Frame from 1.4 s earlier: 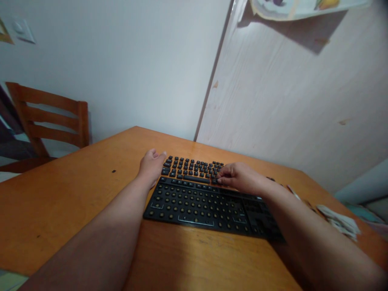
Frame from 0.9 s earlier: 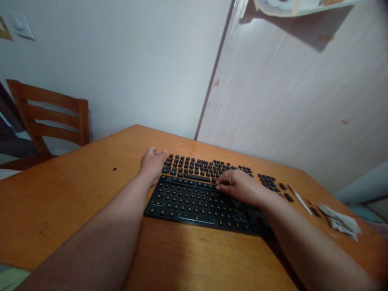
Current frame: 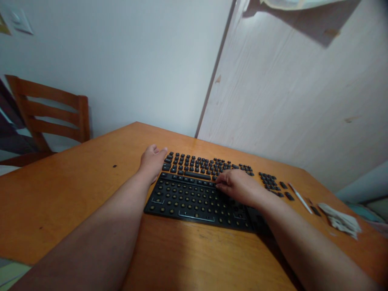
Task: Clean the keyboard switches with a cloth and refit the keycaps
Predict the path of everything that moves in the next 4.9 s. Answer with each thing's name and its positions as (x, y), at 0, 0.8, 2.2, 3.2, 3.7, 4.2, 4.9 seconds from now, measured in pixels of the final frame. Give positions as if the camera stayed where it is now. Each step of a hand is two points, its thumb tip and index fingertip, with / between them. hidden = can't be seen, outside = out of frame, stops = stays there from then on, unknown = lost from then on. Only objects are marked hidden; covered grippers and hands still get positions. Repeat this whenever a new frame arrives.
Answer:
left hand: (167, 148)/(157, 144) (167, 148)/(157, 144) (167, 148)/(157, 144) (167, 148)/(157, 144) (162, 146)/(156, 144) (159, 145)/(158, 148) (159, 144)/(158, 147)
right hand: (220, 186)/(216, 187) (219, 185)/(220, 191) (223, 190)/(218, 194) (225, 189)/(217, 190) (226, 189)/(216, 190) (224, 192)/(210, 188) (234, 160)/(230, 161)

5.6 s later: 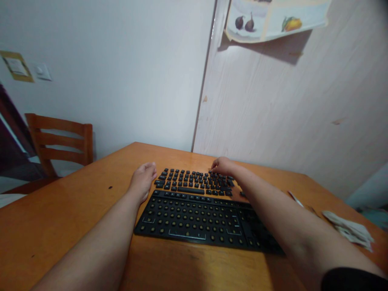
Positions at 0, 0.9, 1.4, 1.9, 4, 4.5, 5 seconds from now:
small black keycap: (211, 171) (210, 172) (212, 170) (215, 197) (217, 200) stops
right hand: (212, 172)/(212, 171) (211, 174)/(211, 173) (213, 170)/(212, 171) (218, 198)/(217, 201) (219, 200)/(220, 206) (220, 200)/(221, 206) (225, 200)/(220, 203)

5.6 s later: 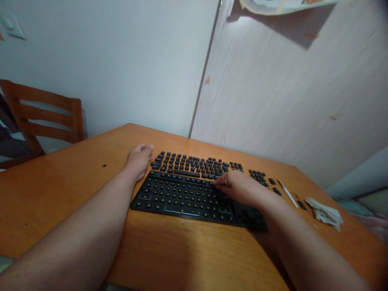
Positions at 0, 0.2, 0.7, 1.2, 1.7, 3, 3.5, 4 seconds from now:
right hand: (219, 187)/(213, 190) (218, 187)/(213, 190) (219, 187)/(213, 189) (219, 186)/(213, 189) (219, 182)/(214, 184) (211, 160)/(211, 158) (211, 160)/(210, 159) (214, 157)/(214, 157)

